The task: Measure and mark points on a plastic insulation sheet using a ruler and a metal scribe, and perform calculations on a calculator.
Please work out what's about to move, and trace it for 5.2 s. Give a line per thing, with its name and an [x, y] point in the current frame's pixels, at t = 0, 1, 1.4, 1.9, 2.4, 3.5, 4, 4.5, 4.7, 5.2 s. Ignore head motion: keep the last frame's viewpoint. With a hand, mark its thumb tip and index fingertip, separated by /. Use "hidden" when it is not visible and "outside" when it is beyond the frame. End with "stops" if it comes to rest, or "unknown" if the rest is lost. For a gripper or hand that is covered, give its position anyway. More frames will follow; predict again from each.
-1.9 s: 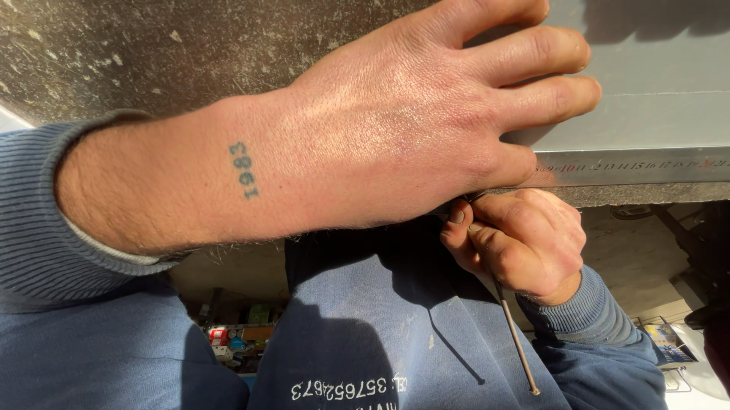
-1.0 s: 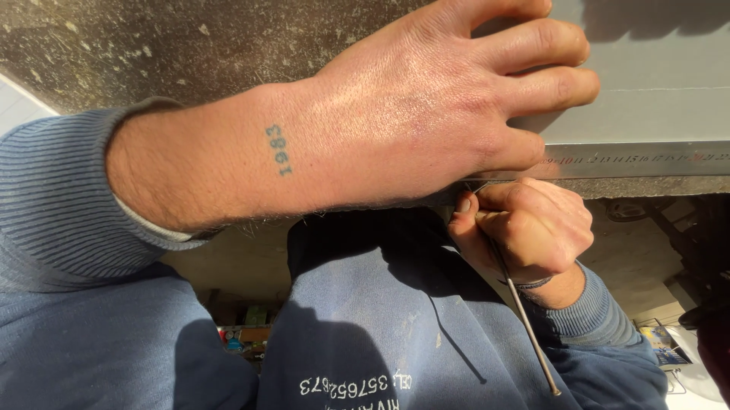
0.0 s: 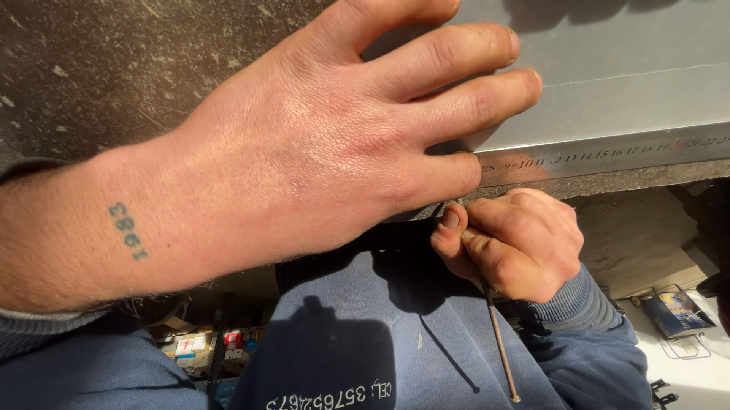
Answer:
thin metal scribe: [489, 300] [483, 323] [480, 323] outside [690, 349] [554, 313] [729, 160] [599, 315] [557, 289] [553, 291]
left hand: [382, 190]/[390, 168] [383, 189]/[407, 171] [386, 196]/[396, 179] [365, 205]/[445, 185] [359, 216]/[457, 189] [404, 177]/[438, 159] [386, 186]/[451, 175] [408, 164]/[447, 151] [410, 156]/[448, 145] [402, 159]/[458, 136]
right hand: [439, 202]/[462, 229] [436, 212]/[462, 246] [435, 210]/[463, 251] outside [589, 232]/[606, 197] [494, 211]/[518, 237] [701, 92]/outside [508, 221]/[543, 212] [494, 204]/[531, 220] [494, 191]/[517, 218]

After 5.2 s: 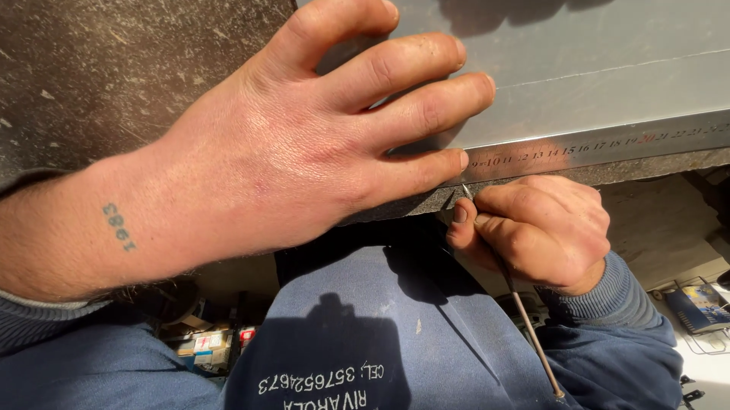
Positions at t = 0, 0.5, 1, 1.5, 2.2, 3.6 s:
thin metal scribe: [513, 290] [511, 287] [510, 288] [512, 290] [517, 309] [617, 247]
left hand: [353, 173]/[399, 149] [354, 176]/[397, 152] [353, 181]/[398, 153] [356, 177]/[399, 153] [360, 195]/[397, 167] [425, 217]/[530, 188]
right hand: [455, 195]/[476, 221] [453, 192]/[476, 217] [454, 193]/[476, 219] [456, 194]/[477, 217] [451, 199]/[488, 234] [622, 185]/[629, 151]

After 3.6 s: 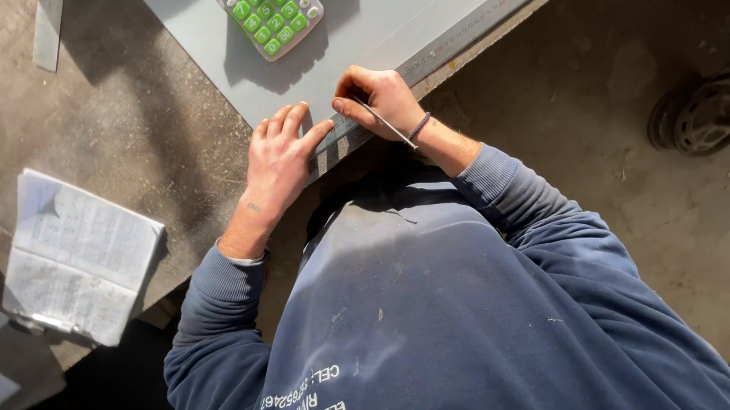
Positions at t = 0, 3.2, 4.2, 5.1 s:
thin metal scribe: [384, 122] [359, 96] [301, 113] [294, 107]
left hand: [308, 145]/[329, 119] [281, 162]/[297, 137] [209, 129]/[208, 121] [213, 130]/[213, 124]
right hand: [334, 101]/[341, 94] [328, 66]/[335, 47] [280, 85]/[267, 82] [274, 81]/[261, 79]

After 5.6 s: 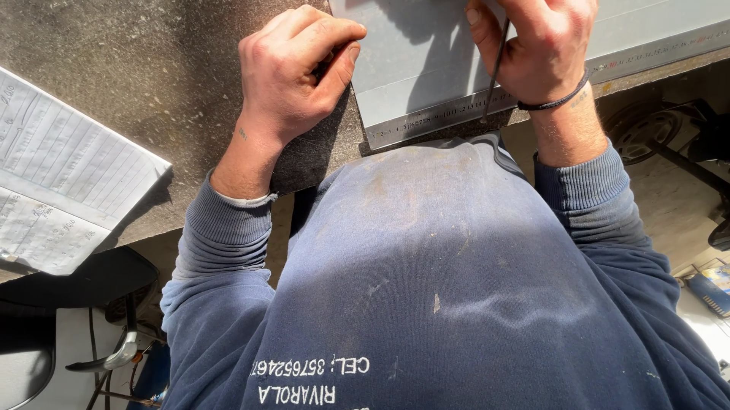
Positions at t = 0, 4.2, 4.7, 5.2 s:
thin metal scribe: [498, 59] hidden [562, 117] [544, 117]

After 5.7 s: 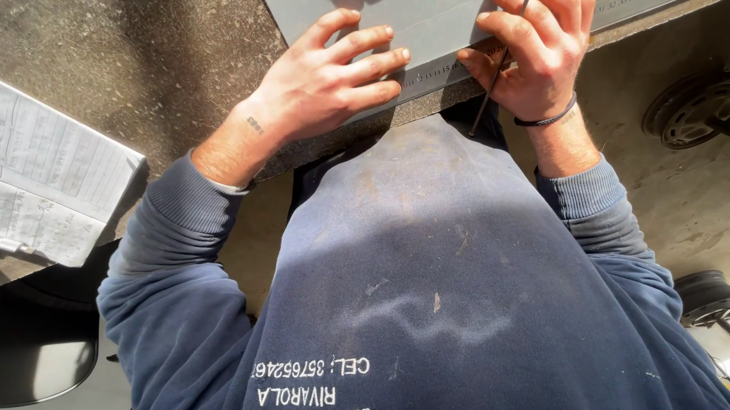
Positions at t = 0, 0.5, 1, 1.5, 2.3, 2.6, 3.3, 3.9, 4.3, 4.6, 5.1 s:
thin metal scribe: [500, 66] [511, 116] [493, 120] [465, 139] [453, 130] [452, 131] [464, 133] [465, 25] [500, 111] [483, 121] [468, 119]
left hand: [368, 91]/[383, 85] [367, 96]/[392, 77] [369, 109]/[384, 97] [374, 113]/[376, 108] [380, 101]/[373, 105] [378, 103]/[374, 107] [377, 102]/[377, 103] [370, 115]/[376, 108] [383, 103]/[377, 96] [387, 92]/[378, 85] [381, 92]/[398, 66]
right hand: [469, 56]/[489, 25] [462, 104]/[456, 78] [439, 102]/[458, 94] [419, 113]/[437, 116] [415, 109]/[428, 112] [412, 108]/[427, 114] [416, 111]/[435, 112] outside [448, 83]/[462, 75] [434, 92]/[451, 93] [425, 88]/[440, 94]

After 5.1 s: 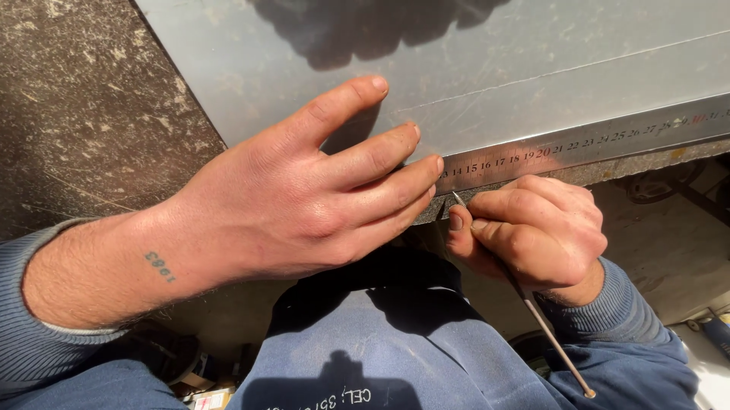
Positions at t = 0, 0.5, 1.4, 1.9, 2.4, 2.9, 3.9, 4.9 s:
thin metal scribe: [522, 294] [520, 293] [621, 322] [635, 202] [653, 279] [596, 295] [545, 295] [553, 307]
left hand: [381, 216]/[421, 179] [388, 212]/[410, 179] [374, 229]/[419, 208] [387, 254]/[414, 236] [430, 219]/[427, 209] [468, 197]/[478, 171] [445, 182]/[472, 146] [445, 193]/[468, 165]
right hand: [451, 201]/[477, 223] [449, 201]/[477, 225] [511, 219]/[555, 225] [541, 112]/[601, 49] [535, 204]/[541, 180] [517, 206]/[560, 212] [471, 207]/[500, 228] [475, 209]/[511, 239]

